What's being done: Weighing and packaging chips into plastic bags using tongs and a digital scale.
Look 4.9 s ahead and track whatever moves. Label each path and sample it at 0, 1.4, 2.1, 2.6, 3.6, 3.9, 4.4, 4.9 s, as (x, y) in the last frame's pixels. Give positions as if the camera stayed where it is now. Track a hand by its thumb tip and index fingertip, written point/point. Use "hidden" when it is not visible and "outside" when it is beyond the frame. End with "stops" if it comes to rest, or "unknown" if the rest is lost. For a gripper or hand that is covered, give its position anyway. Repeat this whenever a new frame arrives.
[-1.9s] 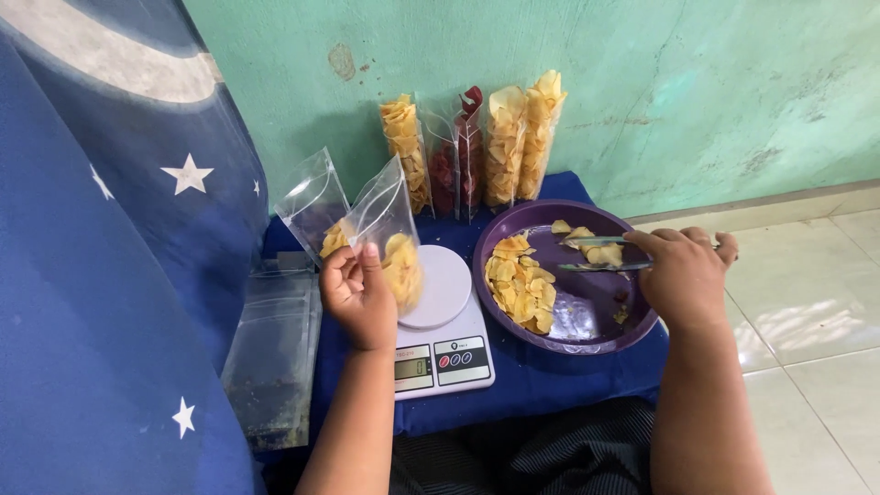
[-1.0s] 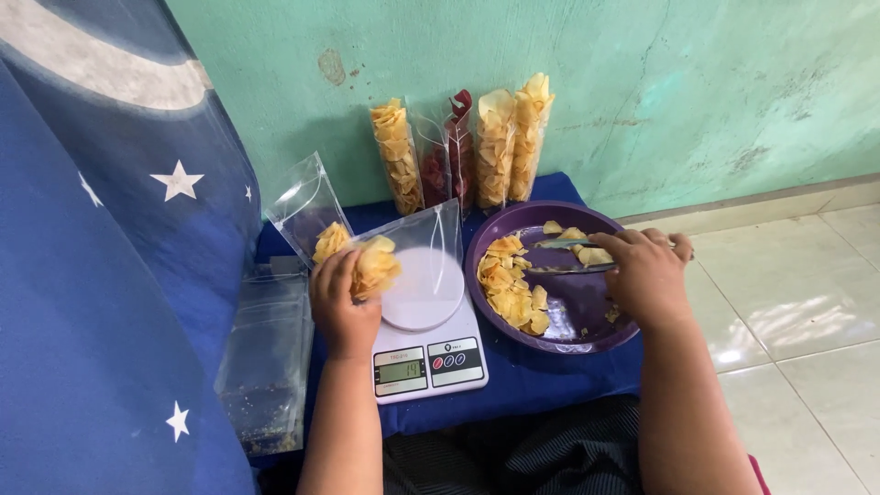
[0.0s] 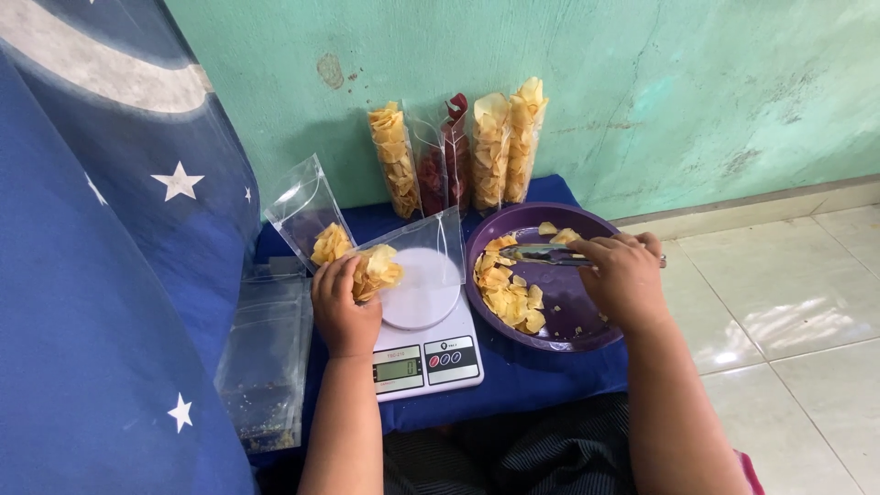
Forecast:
clear zip bag of chips: (403, 260) (412, 264) (413, 265) (421, 269) (394, 236) stops
metal tongs: (553, 254) (536, 246) (538, 248) (508, 264) (558, 235) (557, 247) (549, 250) (547, 249)
left hand: (369, 284)/(361, 258) (373, 292)/(368, 260) (372, 292)/(368, 259) (383, 297)/(382, 258) (412, 281)/(383, 265) (346, 276)/(345, 266) (290, 284)/(314, 287) (297, 283)/(316, 286)
right hand: (587, 271)/(573, 248) (576, 254)/(563, 241) (585, 247)/(568, 242) (550, 264)/(531, 252) (584, 258)/(580, 223) (570, 276)/(582, 250) (560, 275)/(576, 266) (560, 274)/(575, 267)

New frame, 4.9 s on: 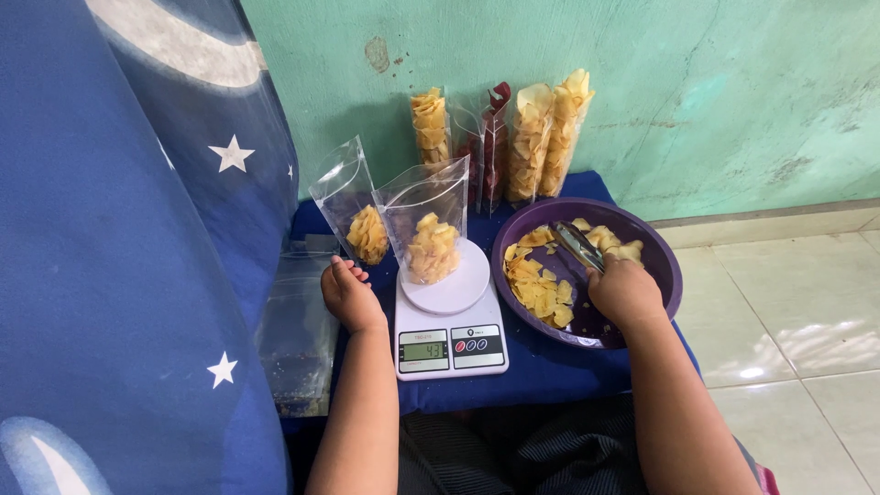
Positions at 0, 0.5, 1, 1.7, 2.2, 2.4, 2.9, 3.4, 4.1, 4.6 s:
clear zip bag of chips: (428, 223) (428, 223) (428, 223) (431, 227) (444, 240) (445, 245) (451, 248) (451, 255) (453, 240) (437, 227)
metal tongs: (579, 246) (572, 252) (607, 259) (576, 255) (598, 242) (597, 241) (571, 256) (569, 264) (588, 226) (591, 254)
left hand: (333, 259)/(350, 263) (339, 256)/(357, 262) (381, 253)/(393, 246) (447, 284)/(421, 265) (407, 259)/(396, 240) (399, 261)/(398, 243) (401, 265)/(403, 245) (406, 268)/(410, 246) (415, 273)/(405, 243) (452, 278)/(436, 260)
right hand: (590, 272)/(606, 266) (587, 276)/(598, 263) (650, 282)/(629, 250) (619, 279)/(599, 258) (632, 272)/(623, 240) (632, 272)/(622, 239) (618, 277)/(602, 257) (621, 280)/(596, 263) (651, 247)/(634, 219) (622, 287)/(617, 253)

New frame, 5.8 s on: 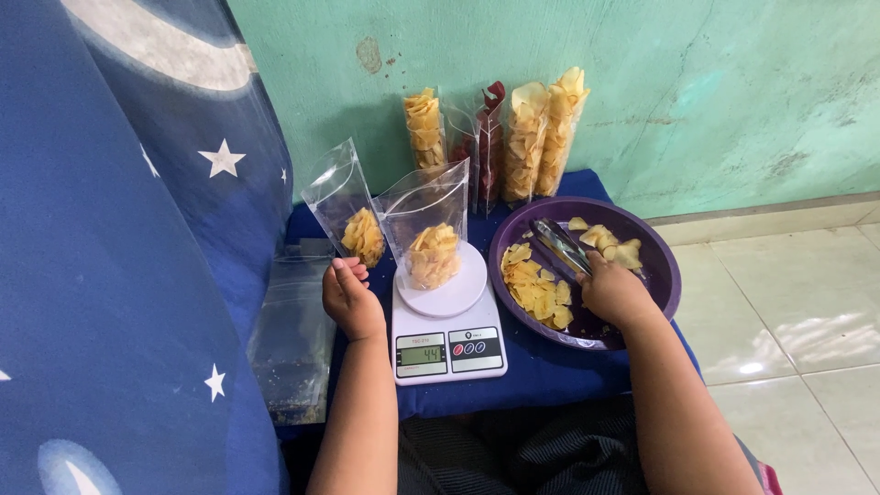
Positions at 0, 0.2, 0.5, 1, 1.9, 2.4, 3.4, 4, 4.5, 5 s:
clear zip bag of chips: (428, 227) (428, 227) (427, 231) (435, 244) (436, 249) (428, 232) (426, 226) stops
metal tongs: (562, 249) (563, 249) (585, 247) (573, 259) (565, 248) (591, 226) (571, 246) (571, 246) (569, 248) (581, 248)
left hand: (334, 260)/(358, 262) (348, 257)/(367, 256) (443, 286)/(411, 250) (400, 267)/(389, 245) (389, 270)/(387, 247) (403, 263)/(384, 242) (313, 262)/(352, 255) (318, 260)/(356, 256) (392, 254)/(393, 253) (435, 273)/(411, 255)
right hand: (583, 275)/(590, 258) (584, 276)/(591, 257) (598, 277)/(614, 257) (609, 275)/(590, 254) (615, 264)/(605, 243) (620, 259)/(630, 219) (588, 278)/(608, 262) (587, 278)/(608, 262) (584, 279)/(605, 261) (591, 274)/(610, 246)

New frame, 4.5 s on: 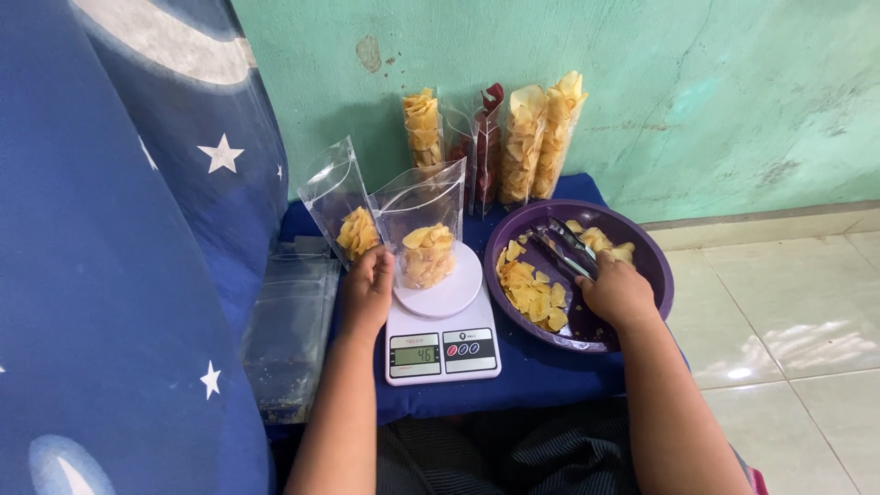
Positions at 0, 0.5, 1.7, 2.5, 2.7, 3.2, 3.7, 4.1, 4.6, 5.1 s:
clear zip bag of chips: (422, 227) (419, 221) (432, 257) (428, 251) (425, 246) (417, 228) stops
metal tongs: (565, 250) (578, 251) (515, 267) (539, 257) (579, 244) (574, 270) (561, 250) stops
left hand: (388, 253)/(390, 253) (432, 273)/(407, 255) (382, 266)/(386, 249) (381, 263)/(377, 244) (388, 270)/(372, 243) (429, 281)/(403, 252) (332, 257)/(360, 254) (334, 258)/(358, 257) (332, 257)/(358, 257) (343, 247)/(302, 230)
right hand: (579, 281)/(601, 264) (587, 276)/(606, 249) (561, 272)/(548, 261) (589, 265)/(582, 254) (630, 264)/(625, 237) (610, 294)/(606, 262) (575, 276)/(590, 260) stops

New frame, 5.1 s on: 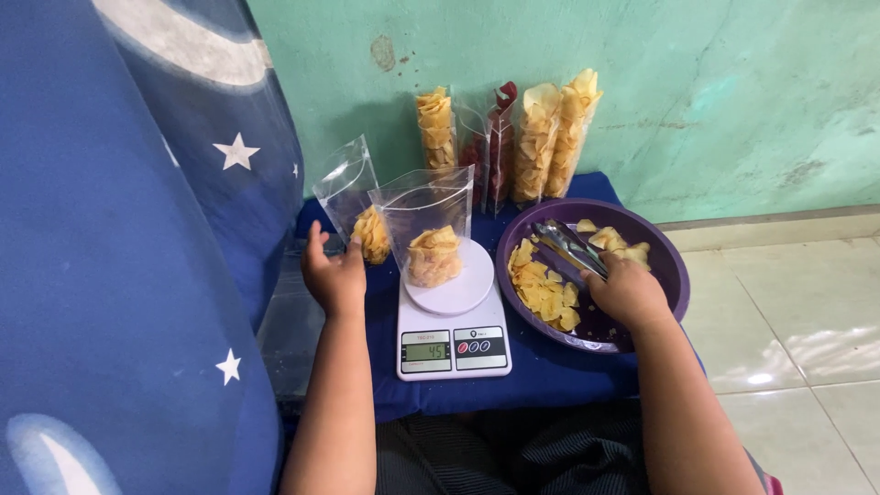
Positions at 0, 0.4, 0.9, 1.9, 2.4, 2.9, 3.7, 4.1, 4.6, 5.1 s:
clear zip bag of chips: (428, 227) (428, 227) (428, 227) (428, 227) (428, 227) (415, 211) (345, 187) stops
clear zip bag of chips: (352, 199) (356, 183) (322, 165) (312, 187) (308, 184) (289, 185) stops
stack of empty clear bags: (291, 327) (291, 327) (291, 327) (291, 327) (291, 327) (291, 327) (291, 327) (291, 327) (318, 315) (316, 321)
left hand: (357, 244)/(318, 227) (343, 203)/(339, 197) (314, 187)/(311, 180) (290, 208)/(293, 202) (294, 208)/(262, 195) (402, 219)/(394, 212) (348, 227)/(336, 214) (341, 221)/(326, 204) (352, 255)/(326, 234) (350, 245)/(331, 253)

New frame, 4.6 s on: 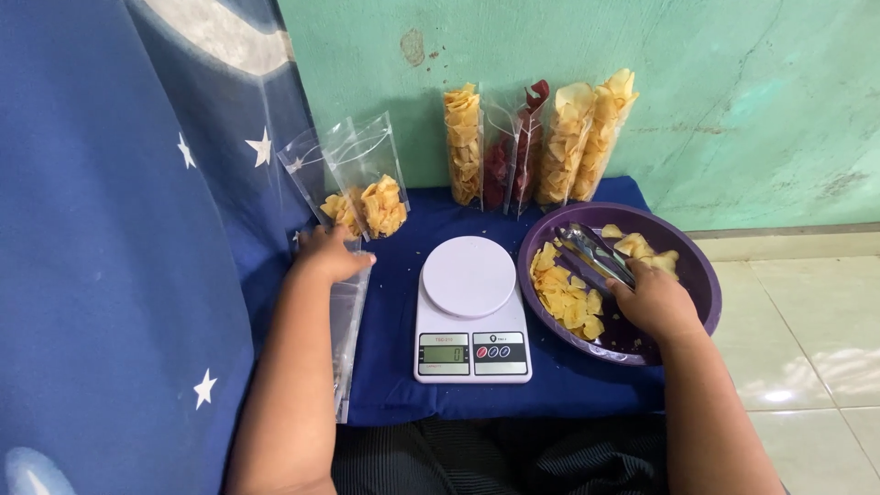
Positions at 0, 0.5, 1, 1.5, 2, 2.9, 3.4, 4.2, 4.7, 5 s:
stack of empty clear bags: (340, 323) (335, 330) (333, 333) (330, 330) (332, 321) (319, 319) (321, 319) (325, 327) stops
left hand: (371, 256)/(345, 233) (369, 245)/(349, 253) (369, 264)/(325, 259) (344, 304)/(327, 239) (318, 269)/(312, 228) (372, 270)/(362, 250) (367, 276)/(369, 255) (382, 297)/(343, 268) (366, 295)/(340, 259) (371, 279)/(340, 260)

